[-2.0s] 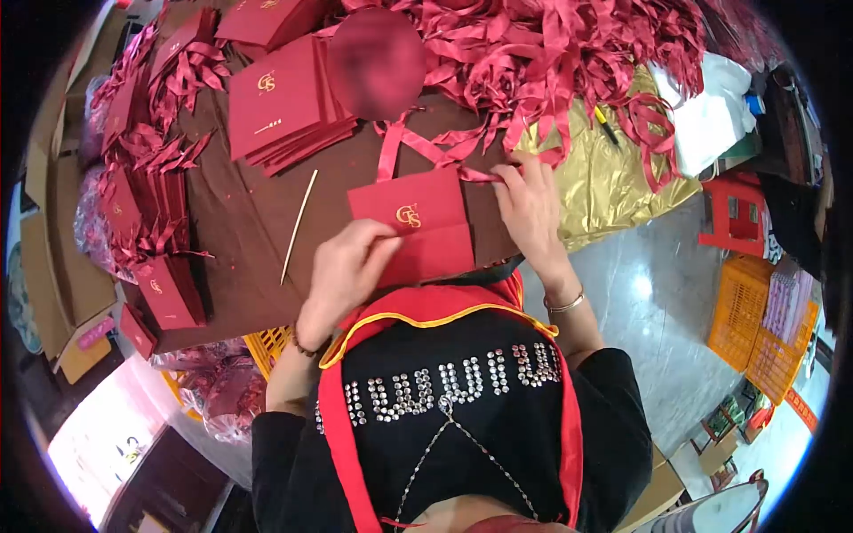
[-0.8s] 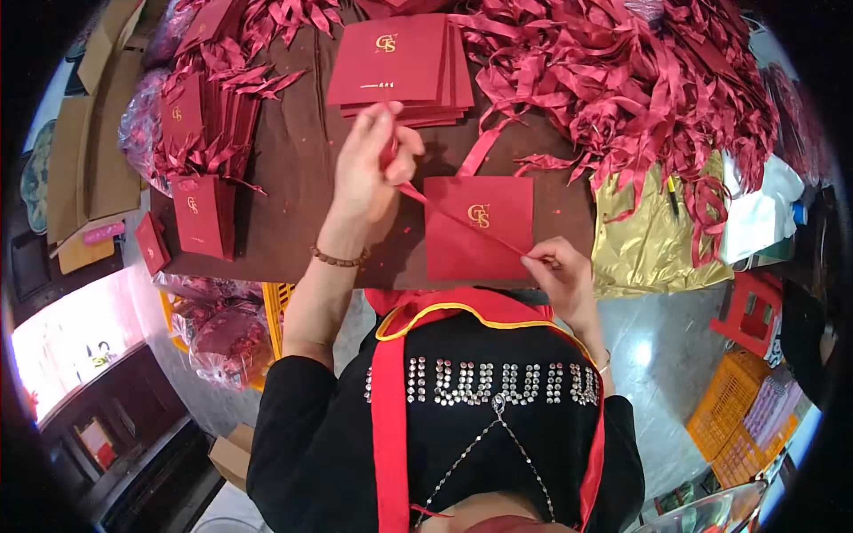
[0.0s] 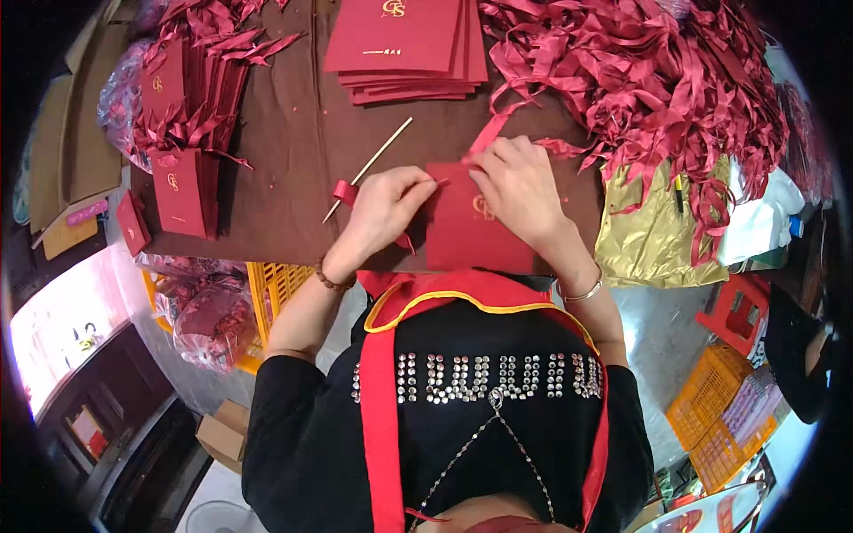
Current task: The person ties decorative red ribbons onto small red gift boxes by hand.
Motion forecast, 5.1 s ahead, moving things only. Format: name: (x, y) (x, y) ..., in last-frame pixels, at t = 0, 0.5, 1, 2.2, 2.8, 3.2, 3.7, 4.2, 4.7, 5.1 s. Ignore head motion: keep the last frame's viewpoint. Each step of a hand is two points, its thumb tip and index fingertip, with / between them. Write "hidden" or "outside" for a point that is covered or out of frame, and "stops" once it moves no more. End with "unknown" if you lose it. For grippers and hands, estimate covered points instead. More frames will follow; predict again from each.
red paper gift bag with gold logo: (477, 219) (485, 224) (485, 226) (471, 235) (466, 234) (467, 232) (467, 229) (472, 224) stops
red satin ribbon: (345, 192) (354, 189) (358, 187) (382, 220) (374, 204) (372, 204) (419, 210) (418, 197) (404, 232) (416, 183)
left hand: (430, 186)/(428, 187) (446, 190)/(438, 189) (454, 187)/(445, 187) (457, 167)/(458, 165) (445, 203)/(453, 205) (450, 195)/(460, 197) (455, 119)/(456, 128) (427, 176)/(423, 129) (364, 291)/(407, 270) (351, 197)/(370, 201)
right hand: (481, 171)/(478, 159) (483, 171)/(477, 167) (480, 178)/(470, 173) (475, 200)/(477, 180) (472, 213)/(465, 191) (473, 210)/(461, 191) (468, 211)/(458, 195) (473, 188)/(466, 171) (484, 183)/(480, 167) (548, 185)/(533, 169)

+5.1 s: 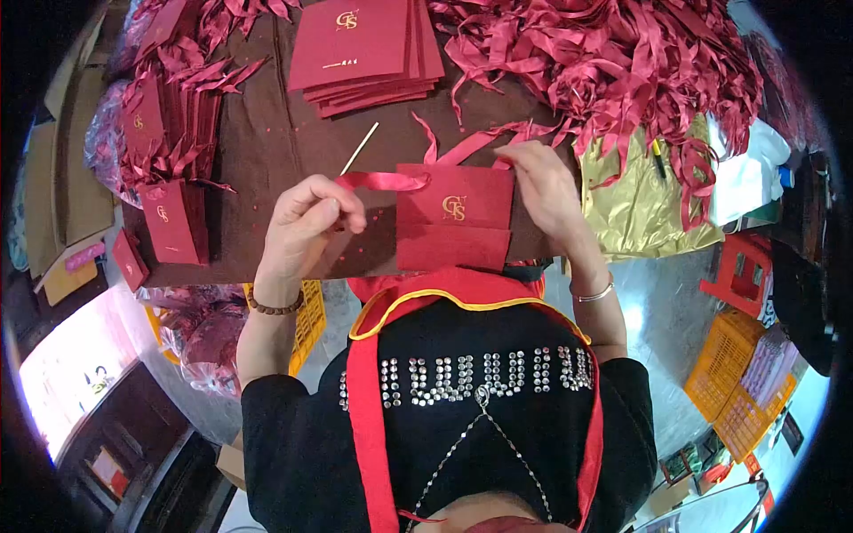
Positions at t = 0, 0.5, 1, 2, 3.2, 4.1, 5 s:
red paper gift bag with gold logo: (453, 217) (454, 218) (455, 218) (455, 206) (455, 208) (443, 227) (432, 233)
red satin ribbon: (380, 181) (355, 175) (408, 201) (417, 177) (407, 184) (423, 230) (414, 249)
left hand: (319, 202)/(338, 204) (266, 195)/(283, 163) (379, 187)/(390, 156) (471, 203)/(474, 192) (473, 187)/(472, 186) (454, 179)/(454, 173) (463, 204)/(437, 205)
right hand: (518, 167)/(500, 154) (509, 182)/(497, 167) (507, 192)/(503, 171) (495, 189)/(496, 181) (496, 190)/(495, 184) (488, 203)/(486, 187) (478, 219)/(481, 196)

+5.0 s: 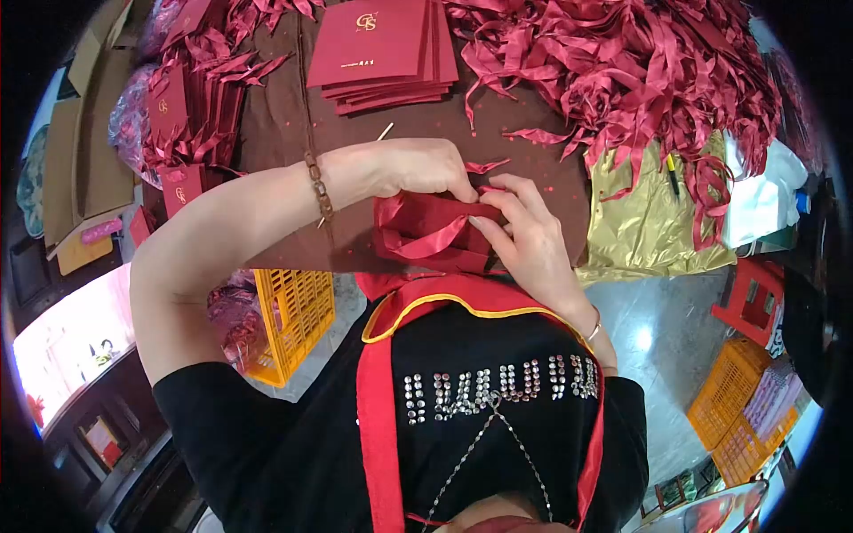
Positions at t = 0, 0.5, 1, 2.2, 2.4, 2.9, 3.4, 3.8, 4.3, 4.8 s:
red paper gift bag with gold logo: (435, 232) (434, 237) (435, 235) (433, 220) (439, 225) (431, 225) (436, 223) (436, 224) (422, 226) (421, 219)
red satin ribbon: (416, 247) (418, 248) (425, 248) (470, 137) (461, 189) (447, 200) (458, 190) (449, 203) (430, 210) (427, 193)
left hand: (467, 205)/(441, 205) (461, 213)/(445, 214) (458, 191)/(449, 193) (438, 88)/(435, 79) (438, 193)/(436, 182) (422, 199)/(423, 195) (444, 203)/(440, 199) (430, 209)/(430, 205) (405, 165)/(394, 167) (379, 125)/(386, 128)
right hand: (481, 222)/(485, 199) (479, 228)/(480, 211) (481, 218)/(472, 202) (482, 206)/(478, 199) (480, 205)/(477, 197) (473, 206)/(468, 193) (472, 207)/(471, 191) (471, 205)/(468, 193) (466, 210)/(465, 198) (463, 218)/(463, 201)

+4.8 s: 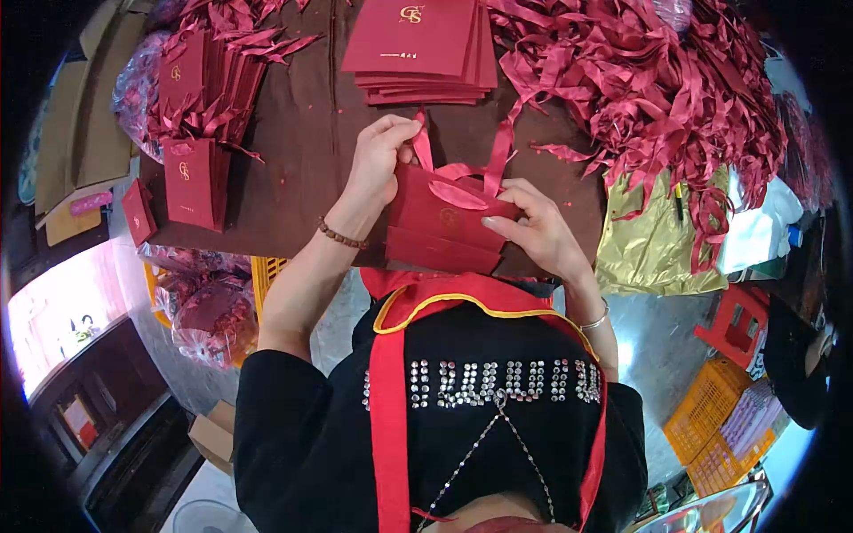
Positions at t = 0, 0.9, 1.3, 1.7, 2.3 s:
red paper gift bag with gold logo: (449, 221) (475, 201) (350, 171) (111, 223) (169, 179)
red satin ribbon: (457, 196) (495, 157) (367, 119) (117, 151) hidden
left hand: (415, 121)/(421, 125) (440, 191)/(449, 171) (296, 192)/(298, 150) (128, 220)/(112, 196) (211, 161)/(192, 143)
right hand: (492, 225)/(492, 208) (516, 181)/(520, 171) (527, 171)/(534, 147) (512, 179)/(508, 165) (505, 188)/(501, 176)

